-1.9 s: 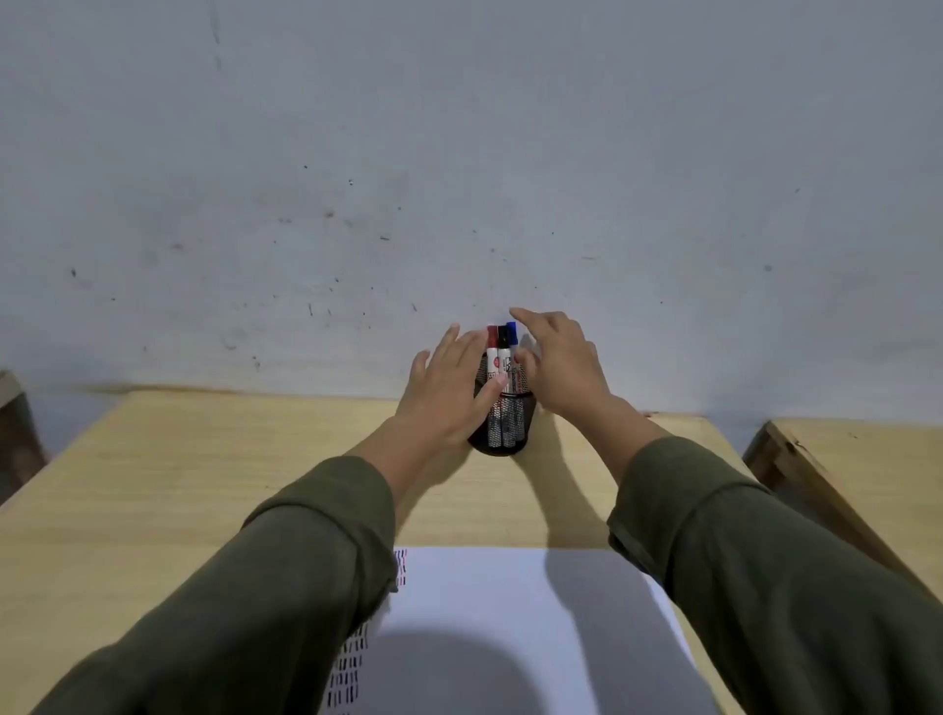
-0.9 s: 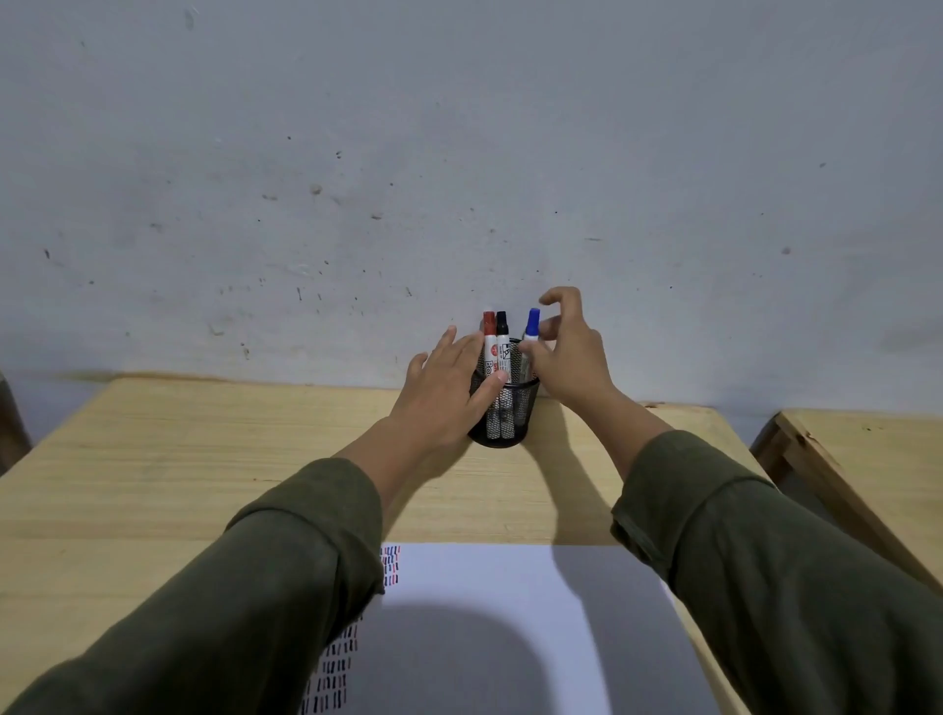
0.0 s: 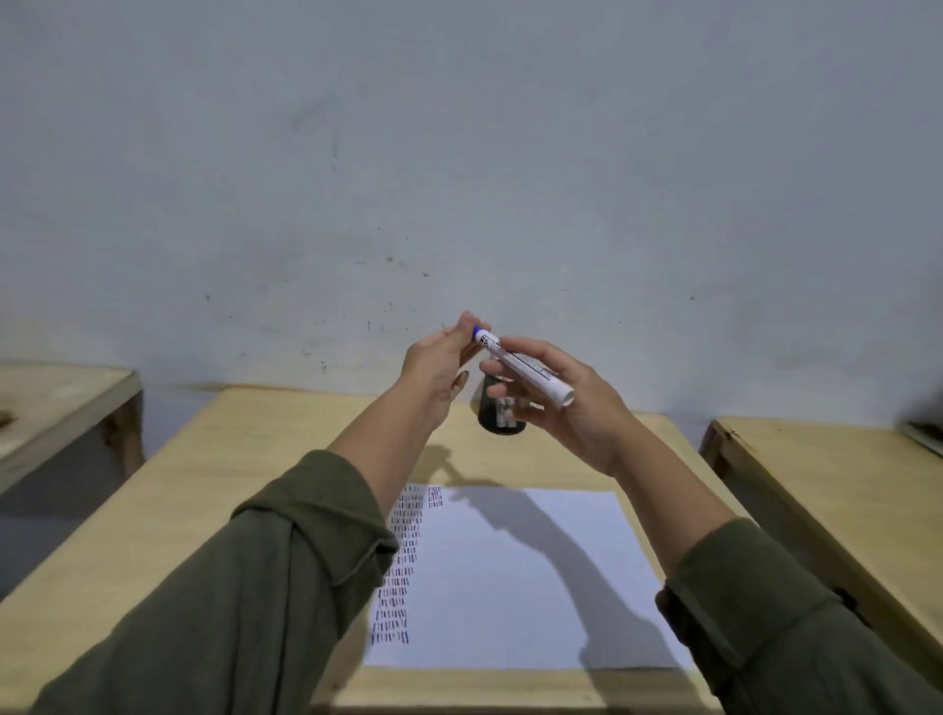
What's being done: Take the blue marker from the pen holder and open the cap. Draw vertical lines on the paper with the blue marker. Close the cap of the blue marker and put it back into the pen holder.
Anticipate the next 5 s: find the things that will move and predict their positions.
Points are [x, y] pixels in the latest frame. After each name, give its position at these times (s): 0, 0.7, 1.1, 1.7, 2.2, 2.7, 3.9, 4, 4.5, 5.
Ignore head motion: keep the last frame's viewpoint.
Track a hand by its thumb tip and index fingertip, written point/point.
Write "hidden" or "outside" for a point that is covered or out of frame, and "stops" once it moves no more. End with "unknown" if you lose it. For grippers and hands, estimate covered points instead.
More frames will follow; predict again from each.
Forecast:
blue marker: [523, 369] [541, 358] [526, 366] [512, 413] [494, 485] [483, 480] [482, 485] [488, 483] [497, 432] [524, 417]
blue marker cap: [477, 332] [471, 323] [452, 341] [387, 428] [379, 505] [380, 507] [378, 507] [378, 503] [421, 421] [461, 404]
left hand: [478, 311]/[488, 328] [478, 318]/[489, 313] [460, 328]/[474, 335] [403, 426]/[398, 428] [392, 501]/[379, 491] [404, 516]/[370, 484] [393, 504]/[383, 480] [383, 498]/[388, 484] [414, 410]/[418, 413] [460, 389]/[462, 404]
right hand: [516, 376]/[496, 346] [537, 335]/[514, 331] [525, 340]/[492, 347] [488, 402]/[477, 393] [457, 479]/[457, 472] [460, 480]/[448, 488] [460, 486]/[446, 492] [460, 486]/[451, 480] [467, 426]/[452, 420] [488, 409]/[471, 407]

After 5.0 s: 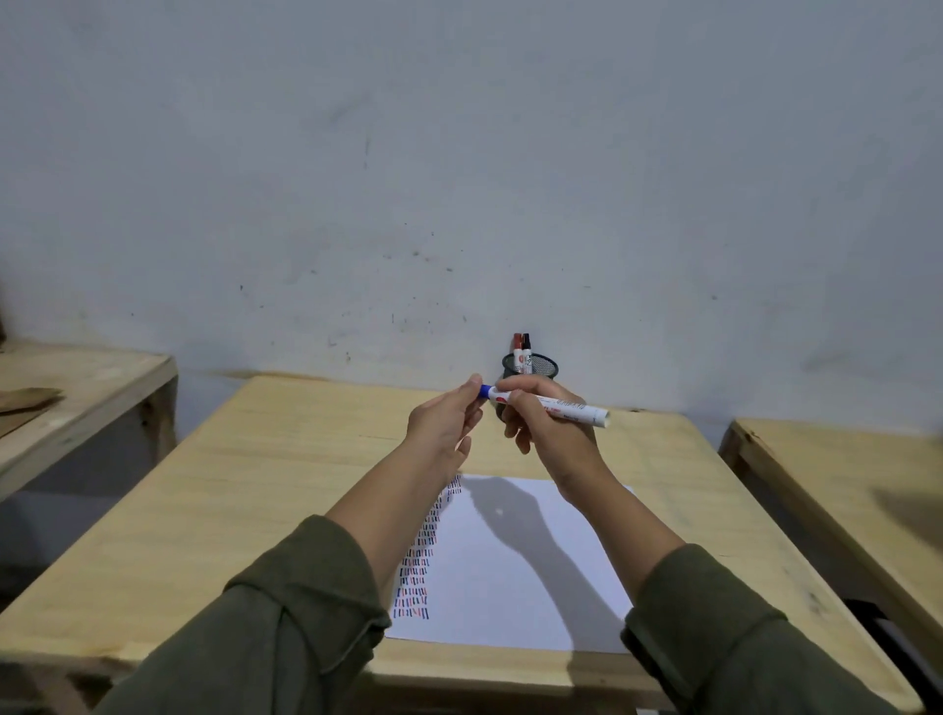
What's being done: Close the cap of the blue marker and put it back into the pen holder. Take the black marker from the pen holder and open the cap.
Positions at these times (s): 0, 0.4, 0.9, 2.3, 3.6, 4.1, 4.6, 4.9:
blue marker: [545, 405] [563, 395] [547, 395] [536, 365] stops
blue marker cap: [483, 392] [494, 378] [516, 349] [538, 342] stops
black marker: [526, 358] [526, 358] [526, 358] [526, 358] [549, 363] [553, 371] [533, 384] [522, 422]
black marker cap: [526, 341] [526, 341] [526, 341] [526, 341] [497, 329] [489, 340] [466, 359] [398, 382]
left hand: [483, 377]/[485, 392] [493, 363]/[495, 371] [513, 338]/[517, 330] [522, 361]/[505, 350] [496, 323]/[509, 321] [491, 337]/[504, 330] [469, 343]/[482, 356] [401, 363]/[409, 375]
right hand: [511, 397]/[494, 394] [525, 383]/[504, 373] [546, 379]/[533, 375] [532, 358]/[527, 330] [524, 365]/[514, 335] [547, 343]/[529, 354] [515, 362]/[497, 373] [496, 403]/[475, 408]

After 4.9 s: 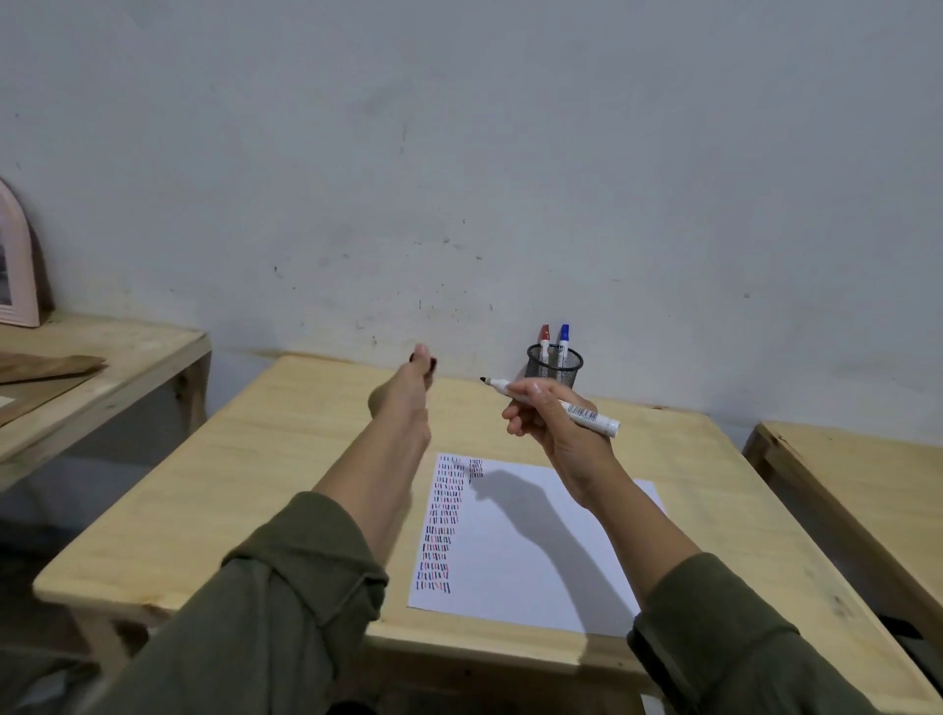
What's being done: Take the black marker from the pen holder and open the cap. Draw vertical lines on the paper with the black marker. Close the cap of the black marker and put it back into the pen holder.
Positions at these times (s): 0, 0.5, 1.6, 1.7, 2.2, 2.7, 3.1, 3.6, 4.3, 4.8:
black marker: [551, 405] [541, 463] [519, 459] [519, 458] [517, 460] [528, 458] [542, 410] [574, 386] [566, 368] [580, 342]
black marker cap: [427, 363] [416, 465] [421, 480] [421, 480] [421, 480] [421, 475] [456, 389] [505, 373] [506, 349] [576, 304]
left hand: [432, 344]/[438, 357] [429, 465]/[427, 465] [441, 494]/[407, 457] [441, 494]/[407, 457] [441, 494]/[407, 456] [431, 471]/[432, 455] [455, 380]/[460, 381] [504, 357]/[503, 368] [501, 343]/[508, 339] [552, 320]/[549, 318]
right hand: [525, 386]/[504, 391] [513, 440]/[506, 448] [495, 458]/[489, 467] [495, 458]/[489, 467] [493, 462]/[485, 468] [501, 460]/[493, 455] [510, 399]/[500, 396] [533, 377]/[520, 373] [547, 373]/[525, 350] [572, 350]/[577, 323]

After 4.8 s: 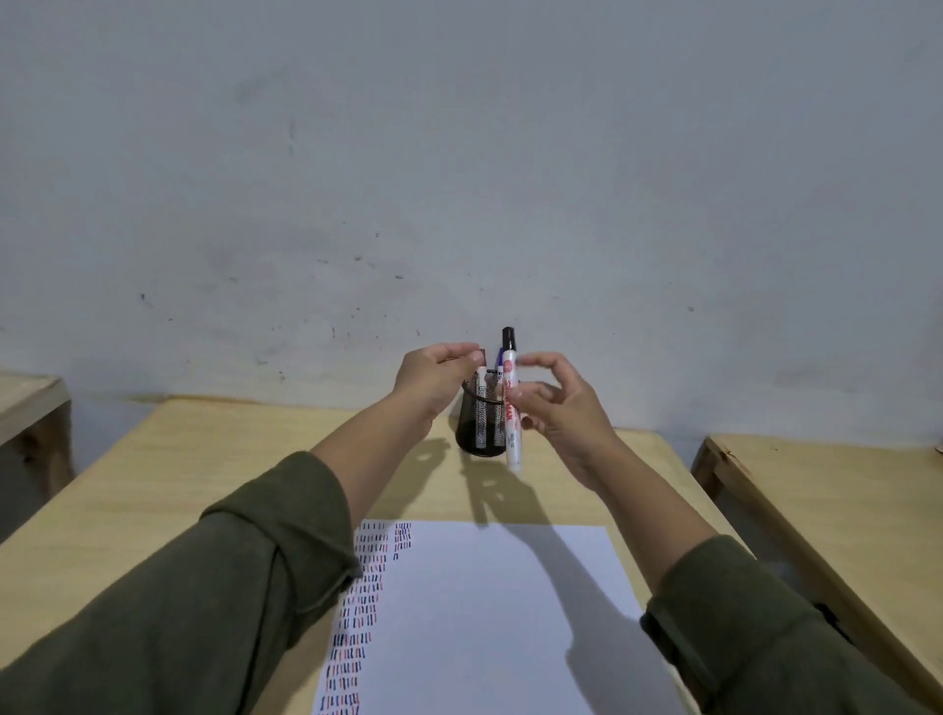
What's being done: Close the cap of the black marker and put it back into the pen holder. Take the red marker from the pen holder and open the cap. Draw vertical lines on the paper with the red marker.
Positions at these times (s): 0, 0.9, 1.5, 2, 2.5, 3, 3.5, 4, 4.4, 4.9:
black marker: [511, 398] [488, 372] [486, 397] stops
black marker cap: [508, 339] [489, 338] [491, 358] stops
red marker: [480, 398] [480, 398] [480, 392] [481, 373] [484, 384] [510, 404] [518, 415] [510, 448] [490, 530] [471, 514]
red marker cap: [482, 357] [482, 357] [480, 356] [493, 343] [479, 320] [431, 361] [440, 364] [358, 398] [326, 553] [319, 566]
left hand: [483, 355]/[481, 350] [481, 391]/[463, 367] [481, 391]/[463, 370] [477, 378]/[452, 364] [476, 303]/[489, 299] [436, 325]/[432, 341] [429, 343]/[445, 327] [356, 368]/[353, 373] [344, 549]/[336, 549] [356, 570]/[326, 533]
right hand: [507, 394]/[511, 363] [486, 374]/[484, 326] [490, 383]/[477, 348] [488, 354]/[495, 330] [478, 340]/[503, 317] [500, 425]/[485, 371] [508, 372]/[482, 379] [491, 416]/[470, 410] [448, 512]/[452, 513] [437, 514]/[431, 524]

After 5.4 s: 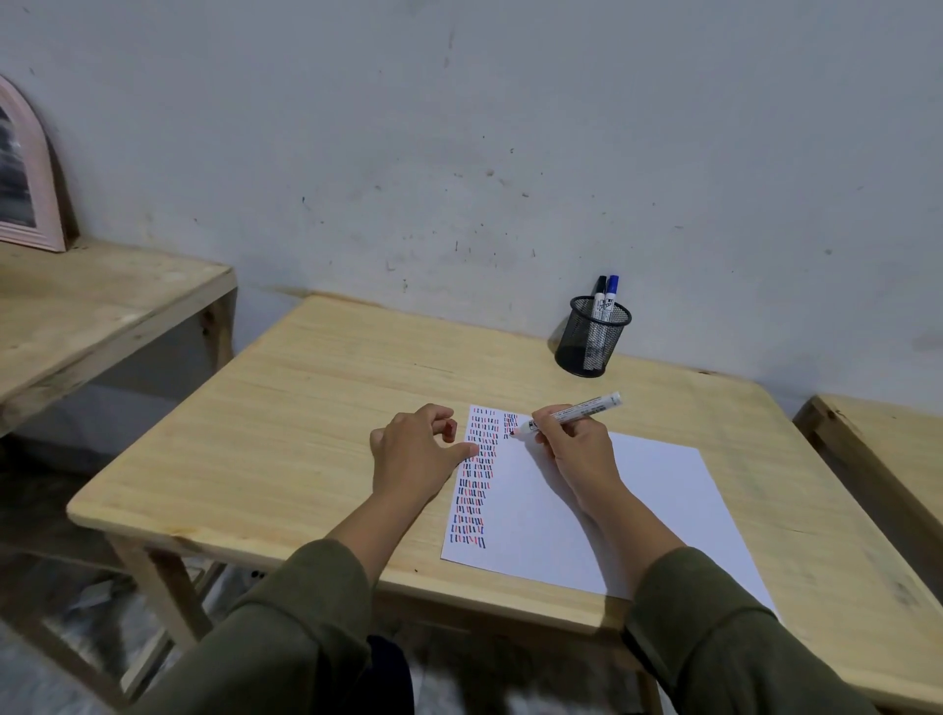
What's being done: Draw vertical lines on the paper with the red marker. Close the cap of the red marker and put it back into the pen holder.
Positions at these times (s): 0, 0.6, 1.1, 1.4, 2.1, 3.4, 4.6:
red marker: [567, 416] [566, 417] [579, 416] [607, 370] [661, 327] [652, 260] [585, 317]
red marker cap: [448, 432] [448, 433] [449, 411] [506, 344] [588, 304] [681, 216] [591, 281]
left hand: [477, 437]/[448, 405] [477, 438]/[448, 405] [462, 414]/[464, 412] [500, 327]/[510, 334] [590, 279]/[587, 303] [595, 292]/[583, 277] [589, 309]/[577, 296]
right hand: [539, 412]/[532, 421] [539, 415]/[529, 426] [550, 410]/[540, 406] [578, 356]/[563, 349] [629, 311]/[606, 305] [647, 265]/[695, 193] [585, 310]/[585, 271]

